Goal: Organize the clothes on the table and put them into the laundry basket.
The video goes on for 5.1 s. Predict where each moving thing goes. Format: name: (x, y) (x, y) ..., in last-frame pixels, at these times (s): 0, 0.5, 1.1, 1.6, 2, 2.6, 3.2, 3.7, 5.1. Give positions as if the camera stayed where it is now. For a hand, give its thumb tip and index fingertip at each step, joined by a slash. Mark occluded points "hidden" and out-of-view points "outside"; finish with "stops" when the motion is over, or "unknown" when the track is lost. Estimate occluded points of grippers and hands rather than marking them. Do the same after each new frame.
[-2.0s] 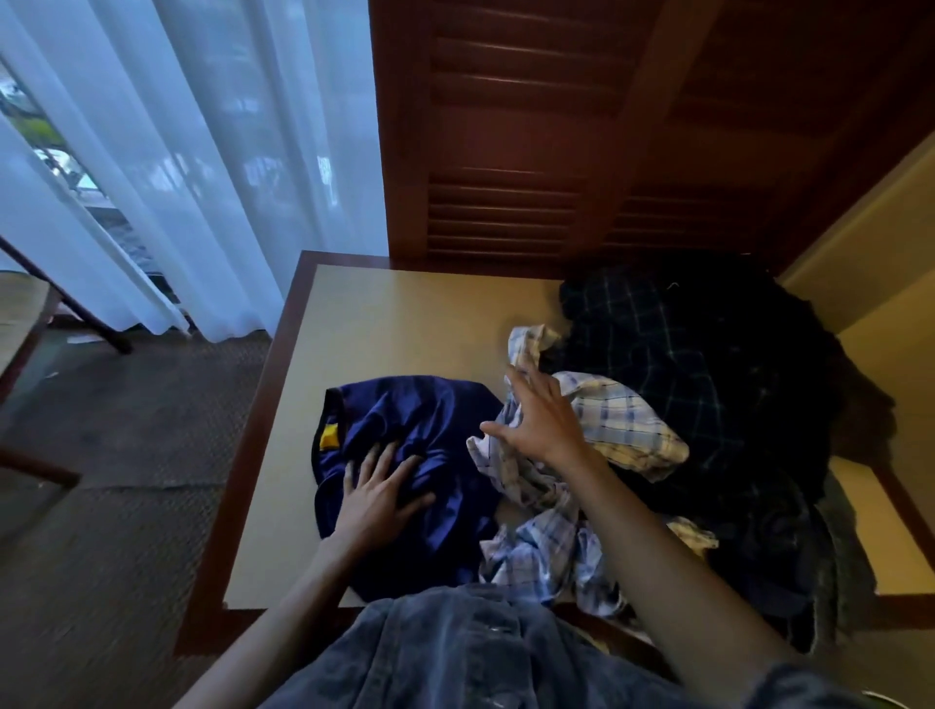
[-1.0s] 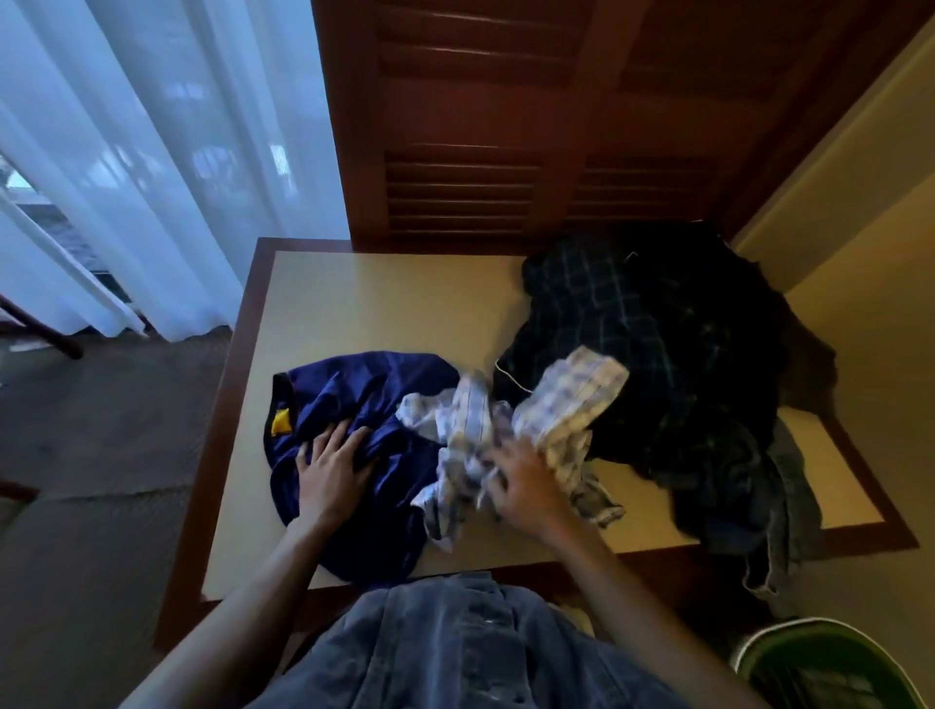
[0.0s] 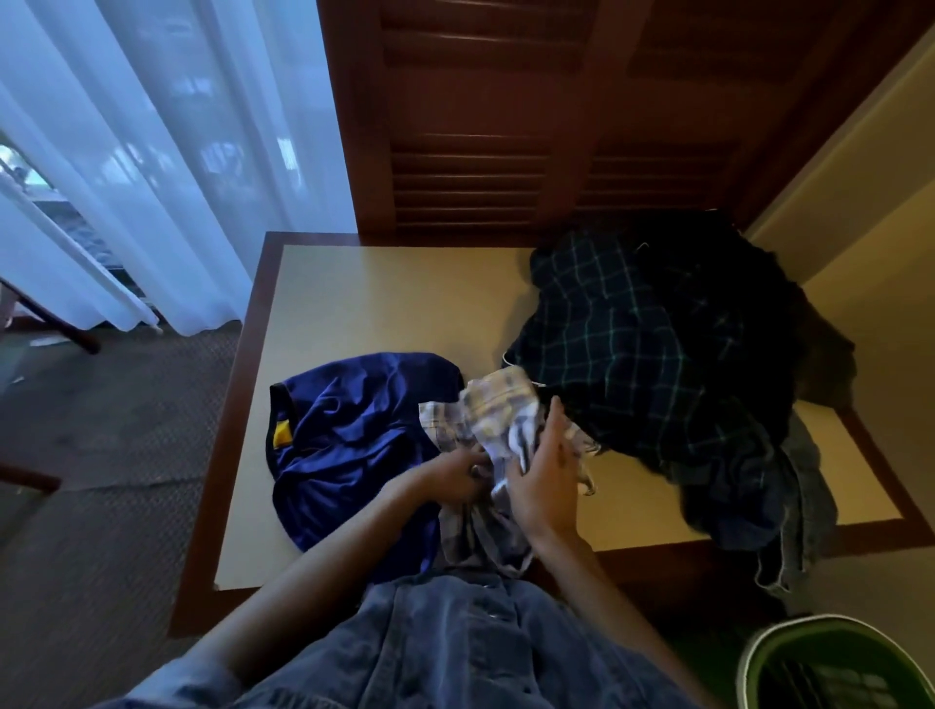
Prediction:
shiny royal blue garment: (358, 439) (358, 439) (377, 421) (554, 405) outside outside outside outside hidden
white and blue plaid shirt: (497, 446) (495, 434) (491, 412) (628, 397) outside outside outside outside hidden
dark green plaid garment: (606, 333) (606, 333) (606, 333) (606, 333) (606, 333) (606, 333) (606, 333) (606, 333) (606, 361)
left hand: (480, 481)/(485, 485) (405, 444)/(382, 400) (406, 410)/(396, 395) (537, 336)/(534, 324) (834, 496)/(807, 458) outside outside outside (465, 459)/(478, 443)
right hand: (513, 451)/(552, 402) (439, 489)/(466, 426) (480, 399)/(496, 394) (611, 359)/(616, 368) (865, 526)/(852, 521) outside outside outside (569, 431)/(570, 388)

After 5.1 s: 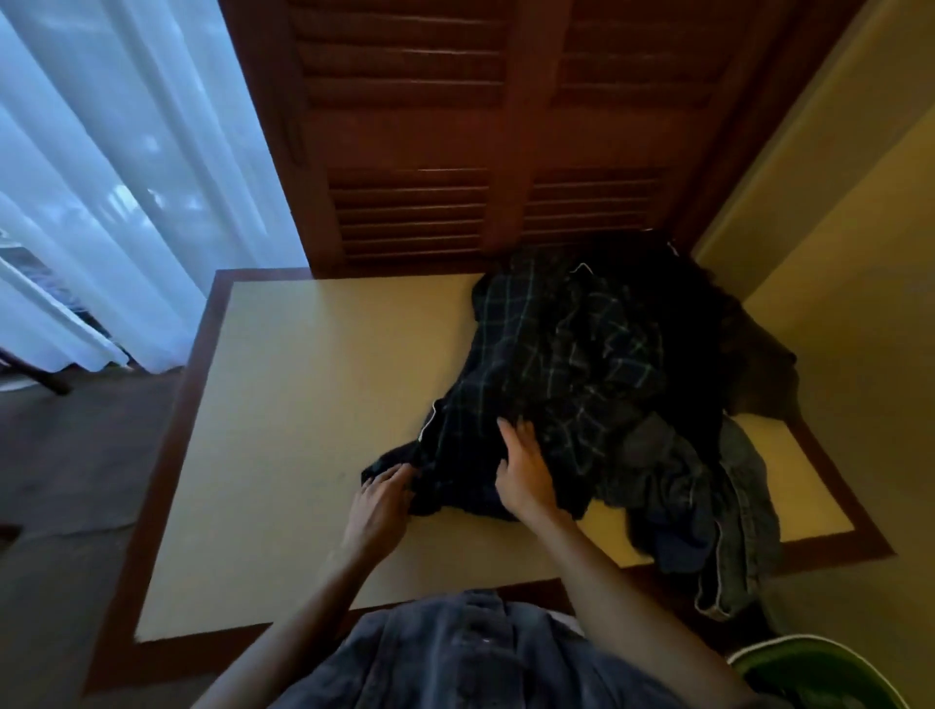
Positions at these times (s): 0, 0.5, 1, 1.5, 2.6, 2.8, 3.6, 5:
dark green plaid garment: (526, 387) (478, 385) (445, 419) (367, 448) (287, 403) stops
black garment: (672, 322) (672, 322) (672, 322) (672, 322) (545, 380) (521, 369) (406, 381) (429, 461)
left hand: (402, 492)/(416, 474) (425, 382)/(435, 367) (429, 458)/(417, 423) (372, 413)/(353, 372) (466, 420)/(469, 409) (379, 390)/(383, 384) (179, 285)/(163, 279) (388, 379)/(379, 359)
right hand: (504, 457)/(505, 413) (436, 474)/(422, 461) (453, 396)/(494, 363) (421, 425)/(419, 435) (477, 488)/(477, 455) (505, 465)/(505, 452) (493, 349)/(490, 360) (439, 523)/(417, 474)

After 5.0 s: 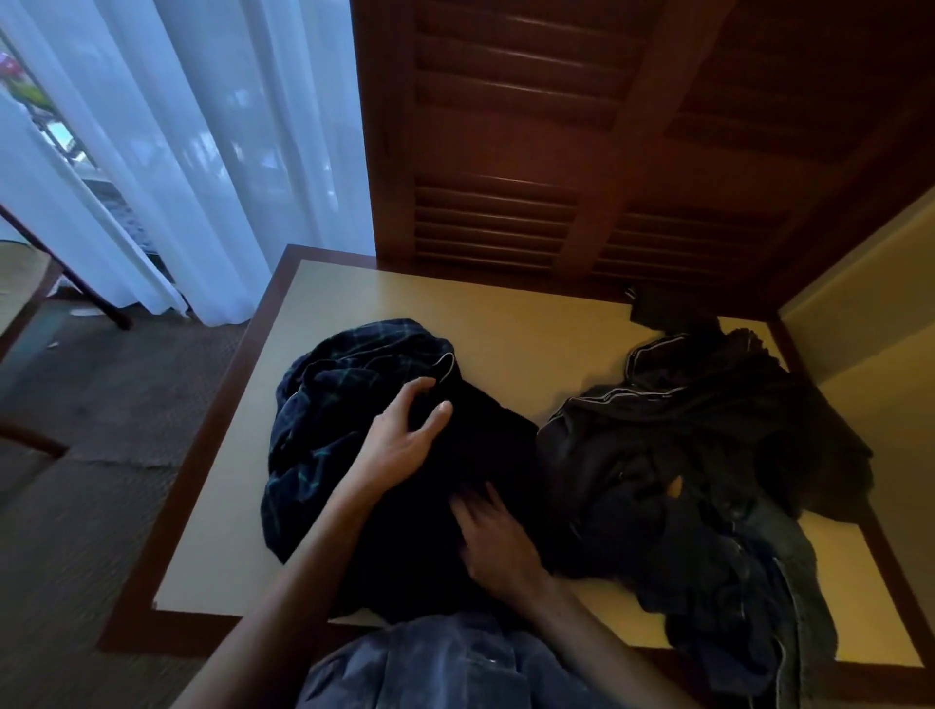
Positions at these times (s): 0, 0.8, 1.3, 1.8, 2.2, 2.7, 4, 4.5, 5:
dark green plaid garment: (343, 424) (343, 424) (343, 424) (343, 424) (369, 364) (343, 405) (578, 538) (626, 536) outside
black garment: (467, 490) (483, 524) (474, 503) (489, 503) (487, 477) (542, 433) (646, 509) (693, 569) outside
left hand: (447, 404)/(439, 379) (458, 503)/(444, 453) (425, 468)/(437, 414) (388, 423)/(354, 385) (375, 417)/(356, 376) (355, 362)/(327, 329) (604, 515)/(570, 453) (651, 483)/(632, 426) outside
right hand: (466, 558)/(452, 500) (472, 414)/(496, 411) (402, 550)/(439, 462) (439, 485)/(472, 408) (458, 439)/(475, 396) (577, 395)/(611, 370) (633, 494)/(691, 499) (730, 538)/(733, 524) outside

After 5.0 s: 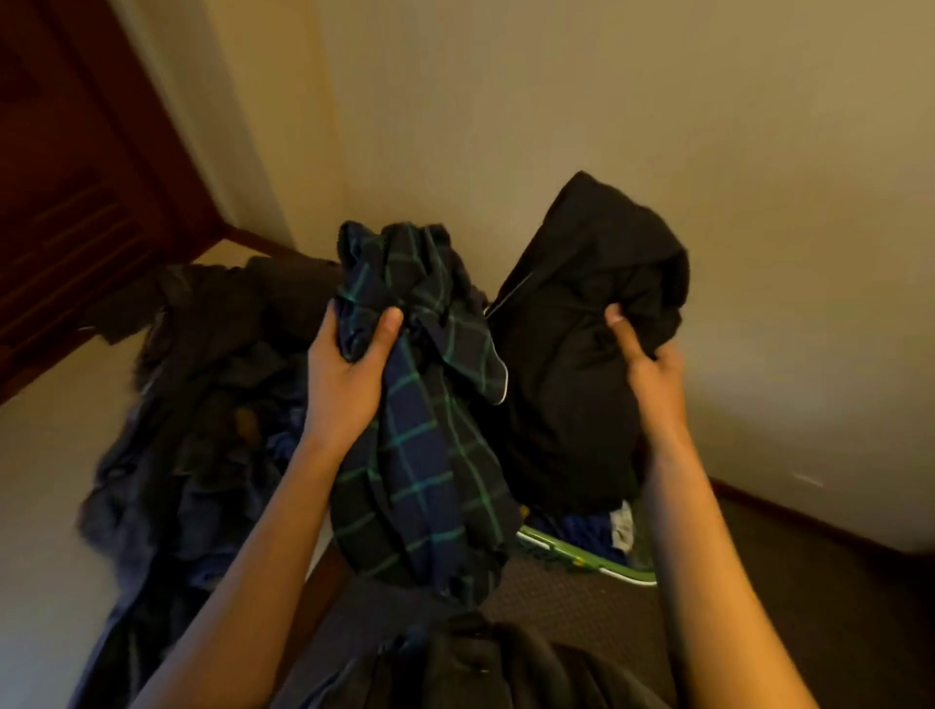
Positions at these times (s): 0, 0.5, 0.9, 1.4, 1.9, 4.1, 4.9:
dark green plaid garment: (421, 409) (565, 409) (597, 410) (638, 465) (603, 471) hidden hidden
black garment: (584, 351) (684, 427) (636, 508) (636, 508) hidden hidden hidden
gray garment with striped trim: (168, 424) (168, 424) (168, 424) (168, 424) (168, 424) outside outside
left hand: (392, 314)/(363, 278) (573, 327)/(554, 304) (635, 335)/(618, 315) (640, 446)/(616, 418) (555, 488)/(547, 471) outside (16, 661)/outside
right hand: (615, 314)/(611, 317) (709, 428)/(710, 422) (695, 464)/(687, 461) (704, 478)/(693, 475) (615, 499)/(604, 496) (295, 419)/(314, 380) outside

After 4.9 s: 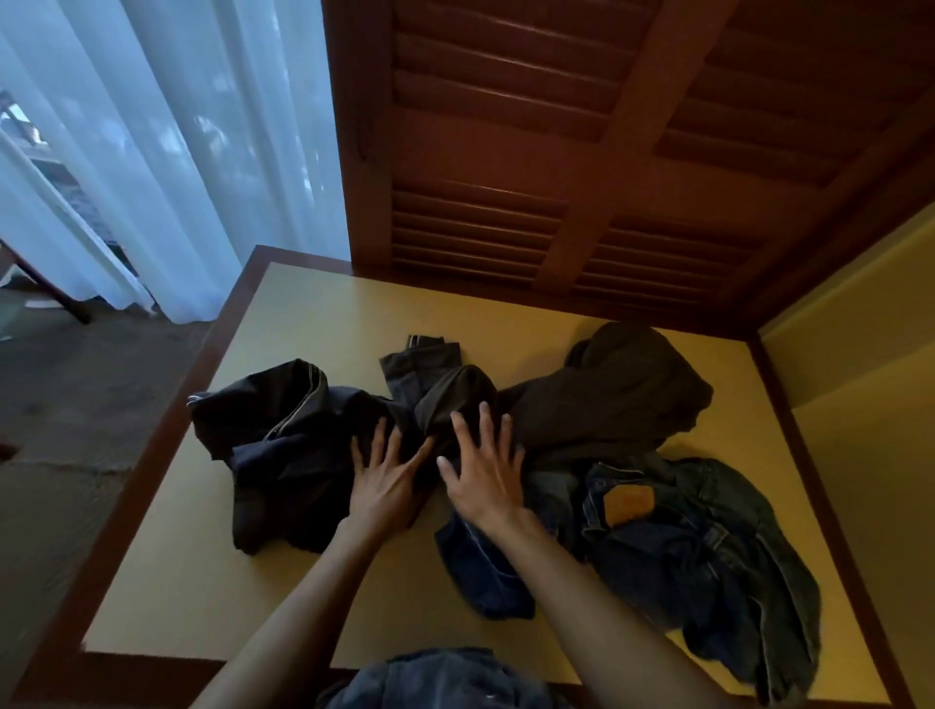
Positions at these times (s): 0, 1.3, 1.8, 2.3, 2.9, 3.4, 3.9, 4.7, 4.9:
gray garment with striped trim: (321, 453) (305, 483) (305, 483) (305, 483) (296, 492) (318, 464) (557, 464) outside outside
brownish gray garment: (614, 395) (608, 404) (522, 346) (483, 376) (463, 391) (509, 391) (733, 516) outside outside
left hand: (433, 478)/(431, 426) (400, 427)/(339, 369) (399, 437)/(355, 388) (363, 450)/(309, 407) (384, 451)/(359, 408) (351, 389)/(323, 388) (671, 440)/(642, 416) outside outside
right hand: (441, 458)/(457, 414) (637, 379)/(685, 373) (565, 289)/(561, 299) (491, 413)/(493, 393) (454, 398)/(495, 355) (536, 377)/(560, 372) (750, 475)/(789, 469) outside outside

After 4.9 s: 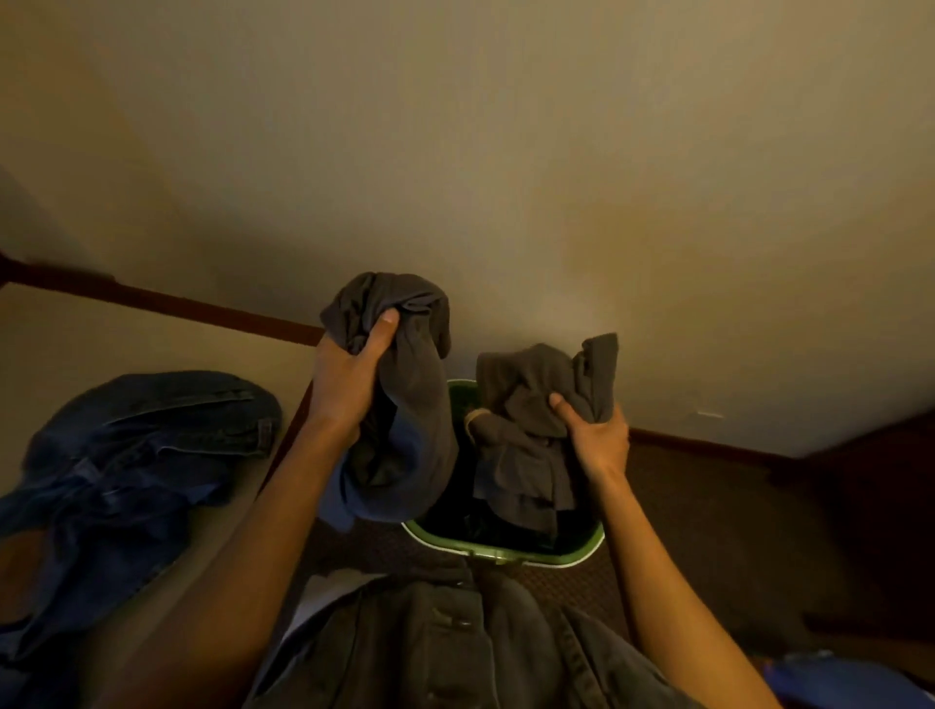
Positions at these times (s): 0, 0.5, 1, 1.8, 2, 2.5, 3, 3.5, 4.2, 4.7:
gray garment with striped trim: (394, 398) (464, 404) (493, 465) (493, 465) (493, 465) (493, 465) hidden hidden hidden hidden
brownish gray garment: (538, 431) (530, 493) (530, 493) hidden hidden hidden hidden hidden hidden hidden
blue jeans: (117, 490) (117, 490) (117, 490) (117, 490) (117, 490) outside outside (108, 497) outside (40, 545)
left hand: (387, 315)/(377, 301) (477, 330)/(464, 321) (450, 410)/(427, 408) (183, 545)/(165, 525) (57, 668)/outside outside outside (79, 545)/(75, 516) outside outside
right hand: (555, 396)/(583, 391) (596, 437)/(614, 444) (598, 455)/(609, 460) (392, 469)/(403, 464) (312, 478)/(330, 468) outside (57, 452)/(28, 476) (152, 395)/(237, 370) (30, 648)/outside (99, 458)/(148, 459)

